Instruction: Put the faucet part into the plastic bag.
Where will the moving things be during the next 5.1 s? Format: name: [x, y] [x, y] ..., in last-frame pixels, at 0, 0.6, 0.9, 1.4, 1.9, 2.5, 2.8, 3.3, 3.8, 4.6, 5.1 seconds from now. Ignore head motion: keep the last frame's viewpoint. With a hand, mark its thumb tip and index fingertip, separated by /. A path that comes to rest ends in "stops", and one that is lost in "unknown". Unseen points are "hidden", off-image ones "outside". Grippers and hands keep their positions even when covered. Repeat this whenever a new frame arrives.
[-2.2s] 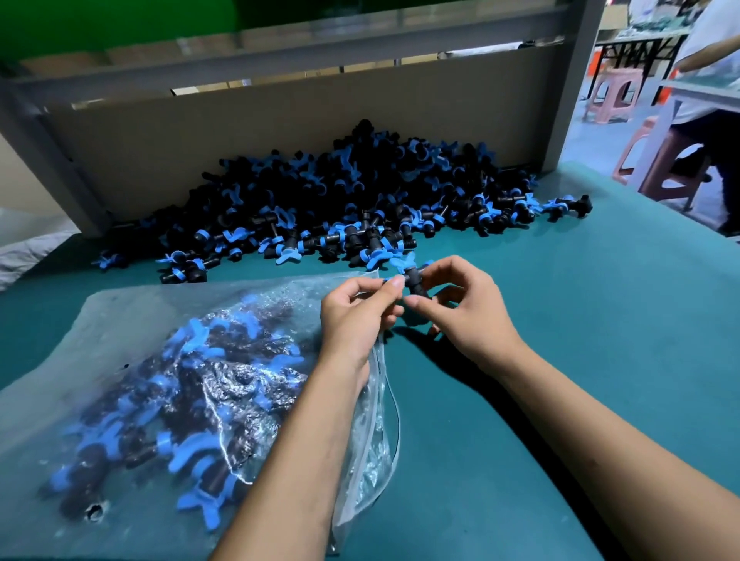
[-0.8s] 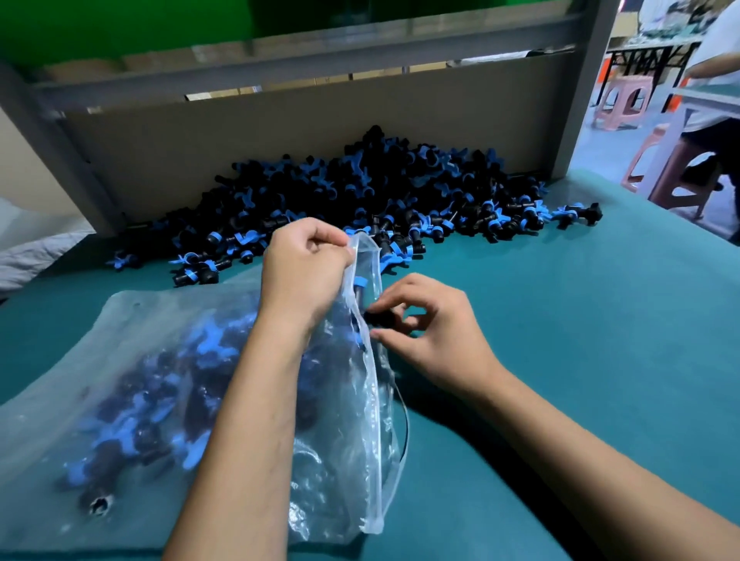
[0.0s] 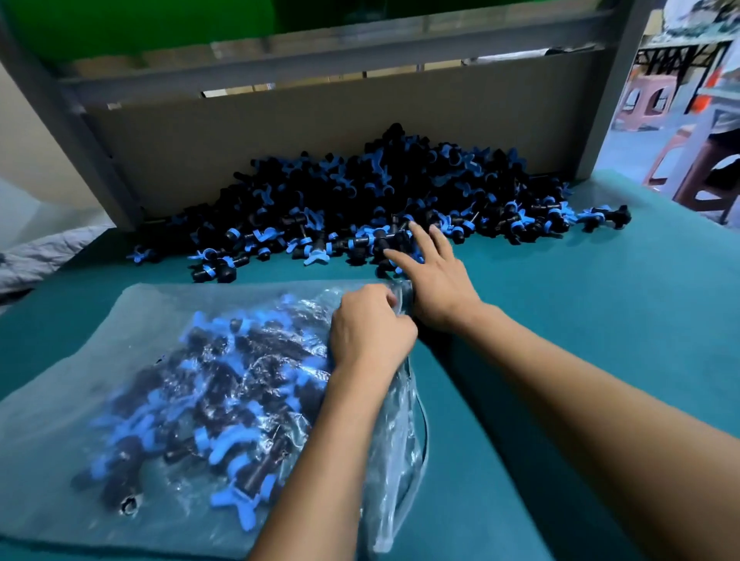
clear plastic zip bag: [220, 411] [225, 410] [225, 410] [225, 410] [225, 410] [228, 407] [222, 410] [198, 393] [210, 408] [225, 411] [225, 411]
black and blue faucet part: [405, 252] [453, 289] [444, 297] [449, 285] [461, 268] [470, 269] [435, 297] hidden hidden hidden hidden
black and blue faucet part: hidden [428, 251] [428, 251] [428, 251] [428, 251] [428, 251] [428, 251] [428, 251] [424, 253] [443, 286] [449, 288]
left hand: [395, 316]/[400, 302] [436, 299]/[429, 272] [446, 309]/[442, 296] [429, 290]/[428, 301] [465, 299]/[432, 297] [390, 390]/[377, 339] [352, 342]/[363, 333] [379, 259]/[381, 255] [382, 317]/[391, 319] [431, 302]/[415, 271] [412, 309]/[423, 290]
right hand: [420, 287]/[389, 248] [482, 269]/[471, 282] [465, 277]/[466, 299] [481, 271]/[481, 280] [479, 277]/[470, 284] [480, 282]/[475, 272] [448, 315]/[450, 296] [333, 370]/[325, 371] [420, 280]/[410, 259] [479, 275]/[469, 278] [479, 275]/[470, 278]

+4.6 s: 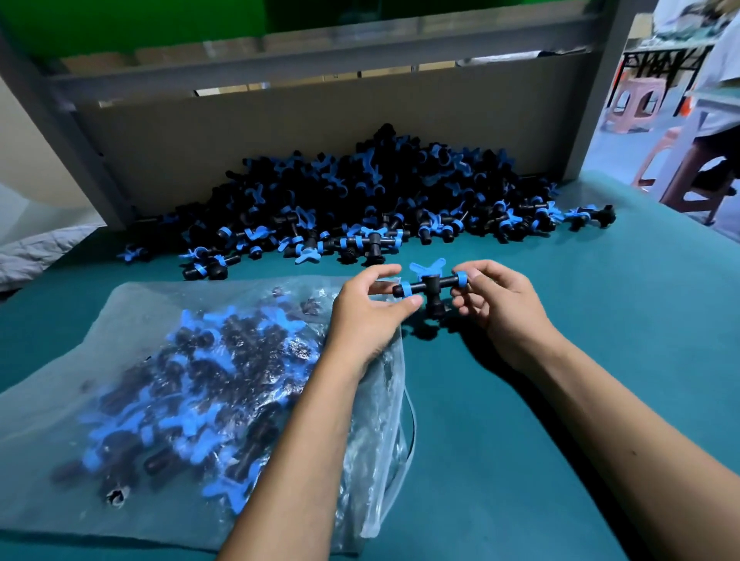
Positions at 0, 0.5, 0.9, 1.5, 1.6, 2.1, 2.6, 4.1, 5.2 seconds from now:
black and blue faucet part: [431, 283] [437, 285] [426, 291] [424, 268] [431, 271] [470, 256] [425, 284] hidden hidden
black and blue faucet part: [375, 242] [375, 242] [375, 242] [375, 242] [375, 242] [375, 242] [375, 242] [398, 260] [427, 291]
left hand: [419, 299]/[403, 269] [400, 306]/[411, 287] [416, 302]/[406, 288] [416, 285]/[407, 286] [421, 284]/[412, 284] [420, 345]/[385, 306] [355, 295]/[353, 273] [364, 298]/[378, 299] [422, 304]/[411, 287]
right hand: [466, 273]/[456, 275] [466, 272]/[457, 276] [449, 284]/[438, 281] [428, 293]/[445, 282] [423, 301]/[443, 287] [489, 269]/[469, 273] [434, 302]/[442, 289] [405, 276]/[393, 264] [443, 298]/[443, 288]

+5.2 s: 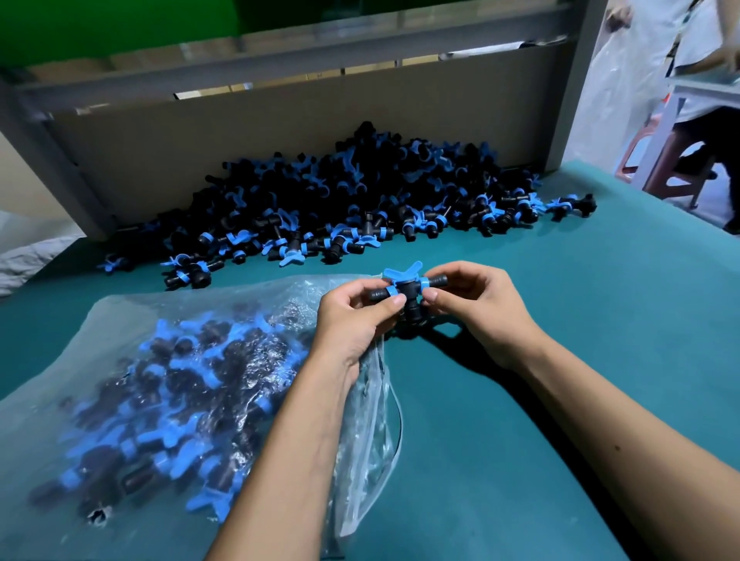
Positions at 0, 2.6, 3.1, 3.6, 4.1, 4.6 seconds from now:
clear plastic zip bag: [197, 416] [151, 424] [187, 413] [184, 415] [195, 418] [195, 418]
black and blue faucet part: [408, 288] [344, 309] hidden hidden hidden hidden
black and blue faucet part: hidden hidden hidden [397, 261] [417, 287] [406, 285]
left hand: [405, 301]/[394, 285] [323, 240]/[331, 238] [350, 311]/[356, 317] [359, 292]/[360, 303] [395, 296]/[398, 279] [384, 283]/[390, 290]
right hand: [426, 294]/[426, 284] [341, 312]/[358, 327] [372, 262]/[325, 233] [400, 274]/[384, 255] [433, 270]/[433, 277] [419, 286]/[421, 275]

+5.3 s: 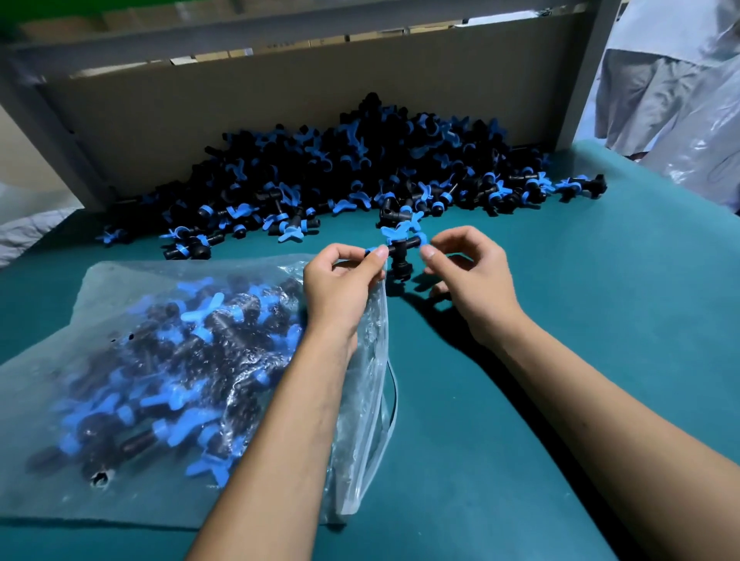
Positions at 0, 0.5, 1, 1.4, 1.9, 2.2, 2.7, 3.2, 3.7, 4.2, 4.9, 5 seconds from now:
clear plastic zip bag: [197, 387] [197, 387] [194, 386] [193, 385] [165, 377] [157, 377] [192, 381] stops
black and blue faucet part: [399, 245] [407, 248] [426, 244] [419, 243] hidden hidden hidden hidden hidden hidden hidden hidden
black and blue faucet part: [402, 219] [402, 219] [402, 219] [402, 219] [402, 219] [402, 219] [402, 219] [403, 250] [428, 249] [413, 262] [401, 248] [397, 241]
left hand: [385, 252]/[373, 261] [399, 247]/[387, 265] [394, 316]/[356, 291] [343, 279]/[353, 280] [323, 191]/[328, 203] [341, 188]/[339, 208] [366, 270]/[368, 260] [373, 271]/[375, 260] [404, 277]/[396, 261] [407, 284]/[397, 261] [380, 256]/[377, 253] [382, 252]/[377, 252]
right hand: [422, 252]/[433, 247] [399, 280]/[419, 254] [451, 252]/[436, 252] [442, 248]/[439, 248] [313, 330]/[310, 318] unknown

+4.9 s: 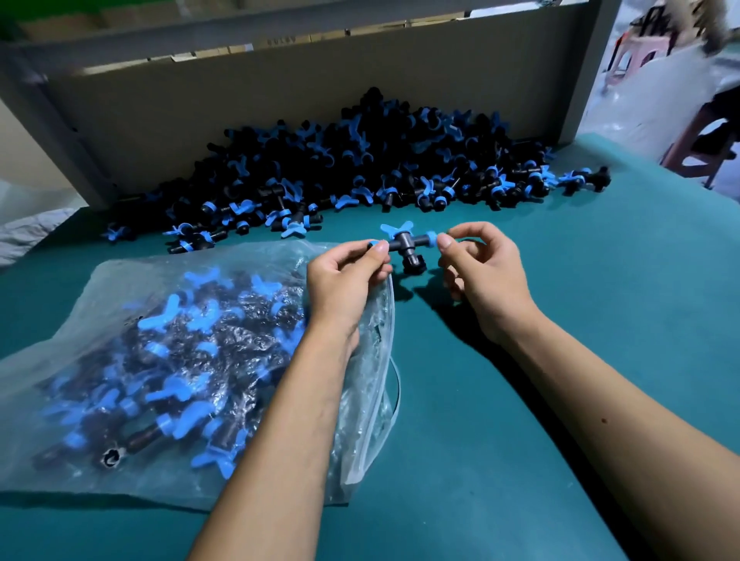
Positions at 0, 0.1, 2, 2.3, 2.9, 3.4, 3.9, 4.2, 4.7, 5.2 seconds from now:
clear plastic zip bag: [202, 370] [202, 370] [186, 371] [204, 369] stops
black and blue faucet part: hidden hidden hidden hidden hidden [414, 237] [419, 248] [420, 254] [412, 254] [413, 241]
left hand: [383, 251]/[380, 247] [384, 247]/[379, 247] [333, 220]/[339, 221] [381, 265]/[380, 260] [388, 273]/[389, 276] [387, 274]/[389, 277] [396, 266]/[391, 238] [399, 269]/[380, 266] [400, 266]/[389, 258] [406, 249]/[392, 261]
right hand: [439, 238]/[448, 241] [416, 254]/[433, 250] [332, 292]/[340, 292] [395, 246]/[408, 223] [405, 245]/[430, 229] [407, 250]/[419, 213] [431, 238]/[440, 278] [434, 247]/[434, 252] [425, 255]/[425, 249] [410, 263]/[423, 253]

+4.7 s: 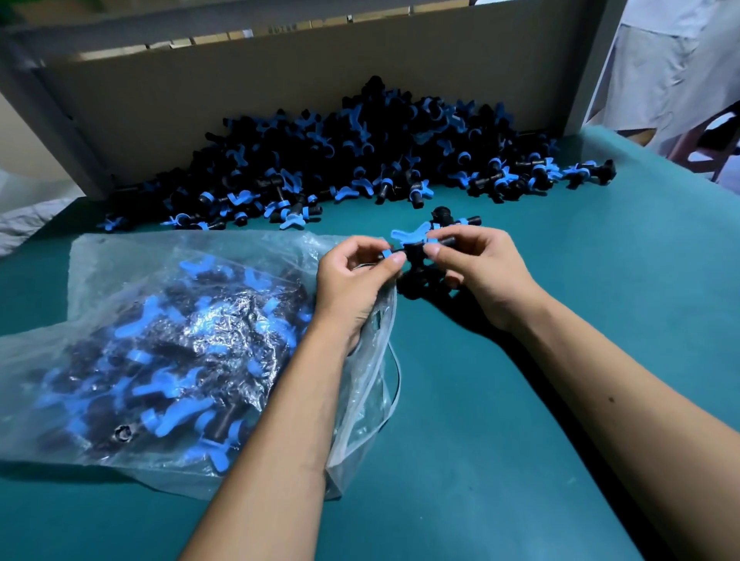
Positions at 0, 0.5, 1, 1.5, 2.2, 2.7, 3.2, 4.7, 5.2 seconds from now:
clear plastic zip bag: [202, 359] [202, 359] [193, 363] [176, 363] [185, 364] [196, 365] [196, 365] [186, 365] [176, 360]
black and blue faucet part: [413, 246] [414, 234] [442, 224] [338, 275] hidden hidden hidden hidden hidden
black and blue faucet part: [450, 221] [450, 221] [450, 221] [450, 221] [437, 229] [429, 244] [414, 247] [363, 262] hidden
left hand: [401, 259]/[389, 250] [407, 242]/[392, 253] [361, 262]/[359, 247] [320, 183]/[325, 196] [387, 212]/[373, 216] [401, 259]/[390, 228] [406, 265]/[396, 252] [329, 197]/[337, 206] [356, 186]/[352, 193]
right hand: [425, 247]/[426, 242] [411, 256]/[424, 245] [460, 218]/[458, 239] [330, 285]/[339, 280] [433, 251]/[425, 220] [445, 233]/[439, 242] [431, 249]/[432, 241] [376, 280]/[380, 257] unknown

